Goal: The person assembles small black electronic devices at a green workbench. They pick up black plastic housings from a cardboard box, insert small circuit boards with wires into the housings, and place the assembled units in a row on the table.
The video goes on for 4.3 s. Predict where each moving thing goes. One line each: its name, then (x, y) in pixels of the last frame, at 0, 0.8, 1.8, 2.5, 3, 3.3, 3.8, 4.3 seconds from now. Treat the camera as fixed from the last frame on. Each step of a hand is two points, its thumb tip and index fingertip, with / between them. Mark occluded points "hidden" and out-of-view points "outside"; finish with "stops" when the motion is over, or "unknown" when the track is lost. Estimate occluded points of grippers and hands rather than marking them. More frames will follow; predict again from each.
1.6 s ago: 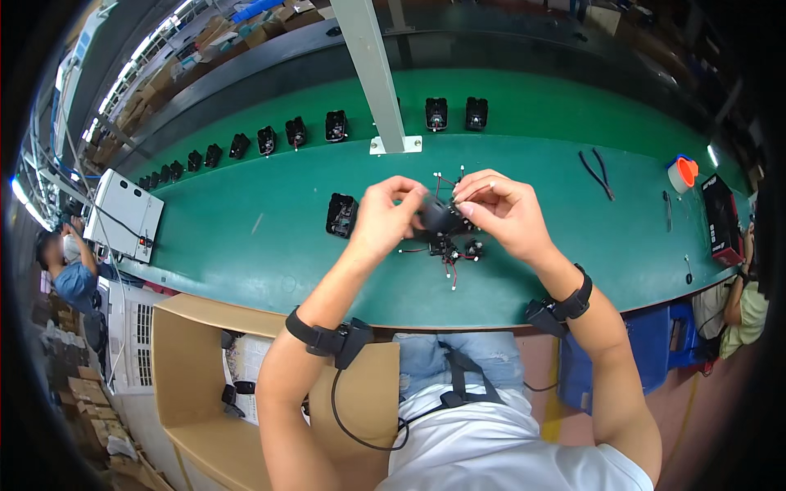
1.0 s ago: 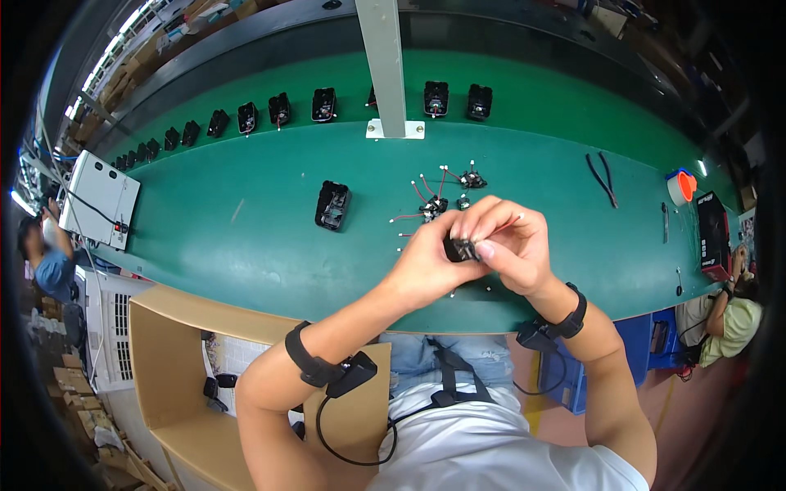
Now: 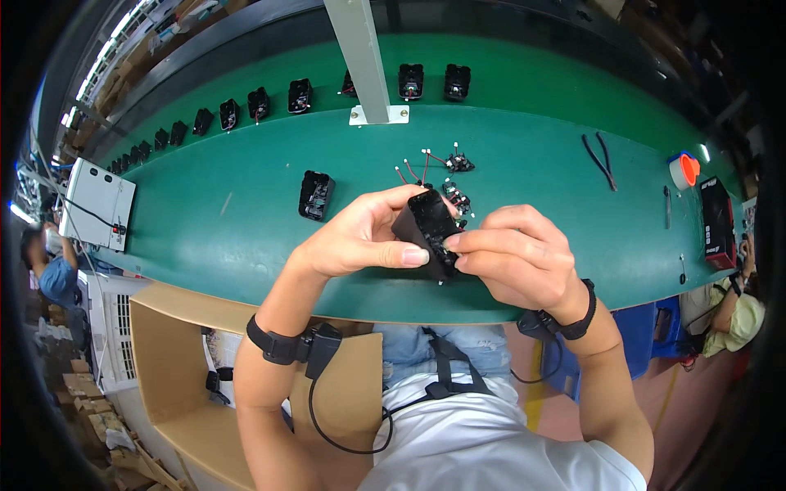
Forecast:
black plastic housing: (427, 230) (426, 201) (495, 84) (467, 84) stops
black plastic housing: (316, 195) (316, 195) (339, 180) (384, 181) (421, 200) (428, 203) (428, 202) (422, 198)
small circuit board with wires: (458, 162) (458, 162) (458, 162) (469, 161) (452, 182) (450, 207) (438, 213) hidden
left hand: (428, 260)/(448, 203) (446, 188)/(456, 225) (358, 206)/(340, 167) (397, 195)/(386, 167) (449, 238)/(435, 162) (446, 239)/(432, 153) (447, 235)/(428, 156) (445, 232)/(423, 151)
right hand: (470, 263)/(469, 253) (480, 231)/(482, 200) (510, 100)/(510, 88) (478, 157)/(471, 141) (468, 185)/(463, 168) (459, 211)/(462, 203) (451, 216)/(455, 210) (453, 234)/(439, 217)

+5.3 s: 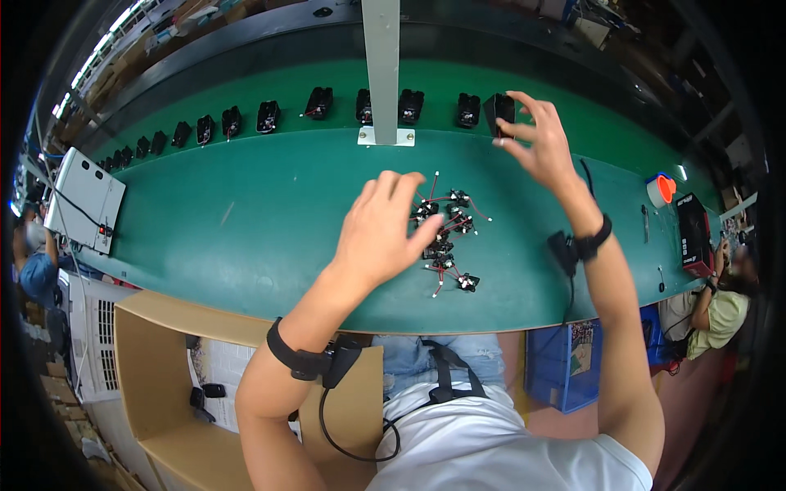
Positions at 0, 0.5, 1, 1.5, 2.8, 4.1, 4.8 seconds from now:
black plastic housing: hidden hidden hidden hidden (272, 428) (435, 212) (447, 239)
small circuit board with wires: (459, 198) (459, 198) (455, 184) (495, 209) (500, 242) (472, 222) (466, 252)
left hand: (430, 217)/(415, 179) (391, 196)/(375, 167) (394, 199)/(378, 179) (125, 318)/(129, 318) (274, 418)/(280, 404) (410, 226)/(443, 192) (420, 250)/(461, 226)
right hand: (500, 148)/(500, 128) (513, 152)/(503, 131) (470, 185)/(472, 170) (512, 202)/(502, 194) (494, 251)/(490, 237) (474, 225)/(473, 218) (476, 256)/(476, 257)

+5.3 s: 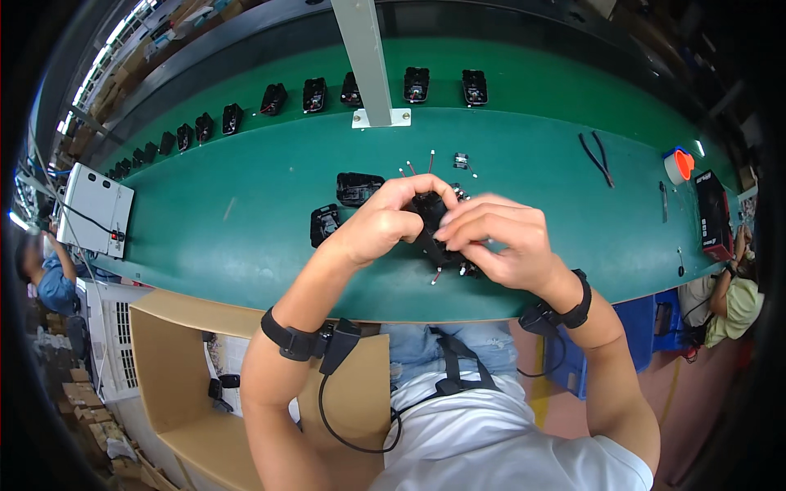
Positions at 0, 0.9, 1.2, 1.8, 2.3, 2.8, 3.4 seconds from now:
black plastic housing: (434, 228) (359, 225) (356, 228) (379, 220) (431, 145) (535, 92) (513, 86)
black plastic housing: (359, 189) (359, 189) (359, 189) (359, 189) (366, 191) (371, 192) (405, 178)
left hand: (410, 237)/(451, 213) (434, 165)/(456, 172) (436, 165)/(457, 177) (441, 164)/(459, 178) (420, 159)/(400, 132) (388, 219)/(366, 164) (423, 192)/(398, 155)
right hand: (457, 245)/(454, 240) (468, 212)/(454, 196) (464, 220)/(452, 204) (472, 215)/(455, 202) (497, 156)/(482, 145) (539, 111)/(534, 92) (471, 155)/(470, 150)

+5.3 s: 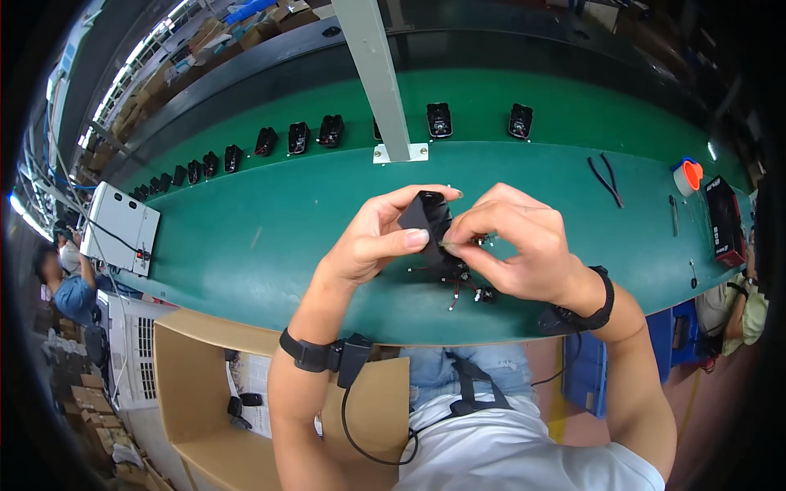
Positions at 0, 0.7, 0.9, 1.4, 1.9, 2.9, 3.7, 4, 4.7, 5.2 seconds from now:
black plastic housing: (426, 226) (433, 209) (436, 215) (553, 115) (561, 122) (538, 120) stops
black plastic housing: (327, 275) (327, 275) (327, 275) (327, 275) (367, 266) (422, 228) (437, 237) (432, 237) (436, 245) (452, 229)
small circuit board with wires: hidden hidden hidden hidden hidden (485, 197) (452, 240) (448, 243) (448, 253) hidden
left hand: (425, 239)/(448, 192) (433, 192)/(440, 203) (428, 190)/(437, 226) (404, 281)/(371, 226) (378, 273)/(374, 228) (437, 246)/(440, 189) (422, 249)/(453, 217) (413, 247)/(447, 219) (428, 243)/(453, 228) (442, 212)/(450, 195)
right hand: (460, 245)/(460, 236) (457, 245)/(447, 225) (456, 234)/(446, 230) (557, 140)/(554, 126) (569, 133)/(561, 117) (491, 198)/(491, 193) (461, 244)/(460, 232) (455, 247)/(457, 238) (456, 256)/(453, 249) (473, 260)/(467, 241)

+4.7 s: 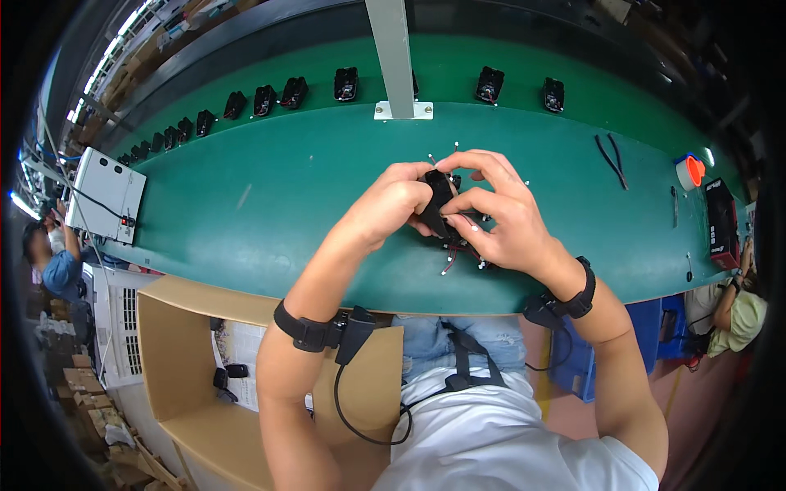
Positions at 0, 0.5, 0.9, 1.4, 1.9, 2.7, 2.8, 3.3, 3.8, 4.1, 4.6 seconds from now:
black plastic housing: (436, 204) (457, 186) (465, 181) (601, 98) (577, 98) stops
left hand: (425, 204)/(451, 191) (444, 169)/(450, 155) (448, 154)/(442, 141) (450, 195)/(442, 161) (352, 170)/(355, 142) (298, 383)/(282, 392) (314, 387)/(312, 400) (336, 381)/(355, 394) (348, 390)/(363, 397) (357, 410)/(370, 409) (346, 419)/(363, 409)
right hand: (454, 219)/(452, 211) (474, 224)/(469, 203) (487, 200)/(467, 193) (593, 120)/(593, 107) (611, 118)/(597, 94) (579, 160)/(568, 151) (578, 158)/(568, 150) (577, 161)/(567, 150) (575, 172)/(567, 164) (571, 178)/(564, 171) (565, 176)/(560, 171)

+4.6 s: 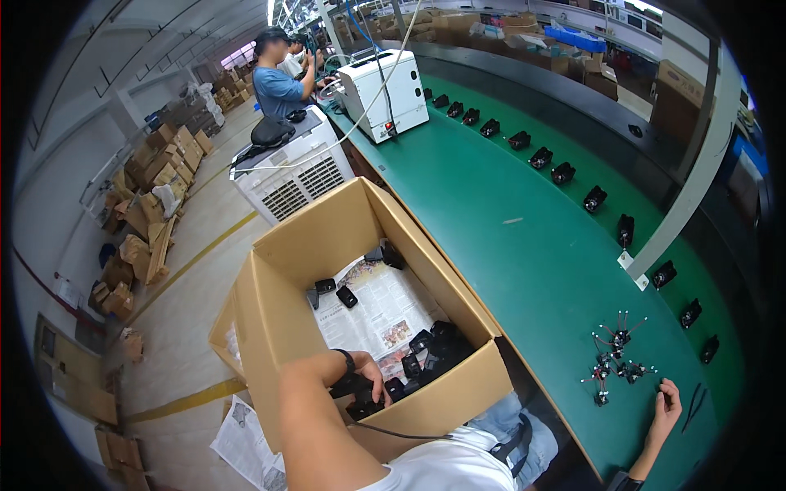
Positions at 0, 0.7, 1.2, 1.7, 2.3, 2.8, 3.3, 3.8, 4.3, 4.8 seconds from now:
black plastic housing: (366, 399) (469, 239) (578, 266) (637, 297) (637, 329) (641, 338) (641, 342) (639, 343) (641, 349) (646, 354)
black plastic housing: hidden (452, 261) (581, 269) stops
black plastic housing: hidden (408, 231) (547, 321) stops
small circuit board with wires: hidden hidden hidden (640, 335) (666, 346) (652, 353) (651, 348) (648, 350) (648, 354) (648, 357)
left hand: (376, 402)/(389, 410) (451, 257)/(481, 251) (575, 275)/(581, 256) (652, 304)/(639, 295) (637, 343)/(643, 322) (641, 354)/(651, 338) (634, 364)/(654, 330) (634, 361)/(652, 330) (631, 364)/(653, 333) (643, 375)/(653, 331)
right hand: (661, 396)/(661, 390) (662, 398)/(661, 392) (659, 391)/(660, 385) (631, 343)/(636, 335) (661, 348)/(667, 335) (652, 354)/(657, 344) (652, 356)/(656, 349) (646, 358)/(653, 350) (648, 359)/(652, 354) (647, 363)/(654, 368)

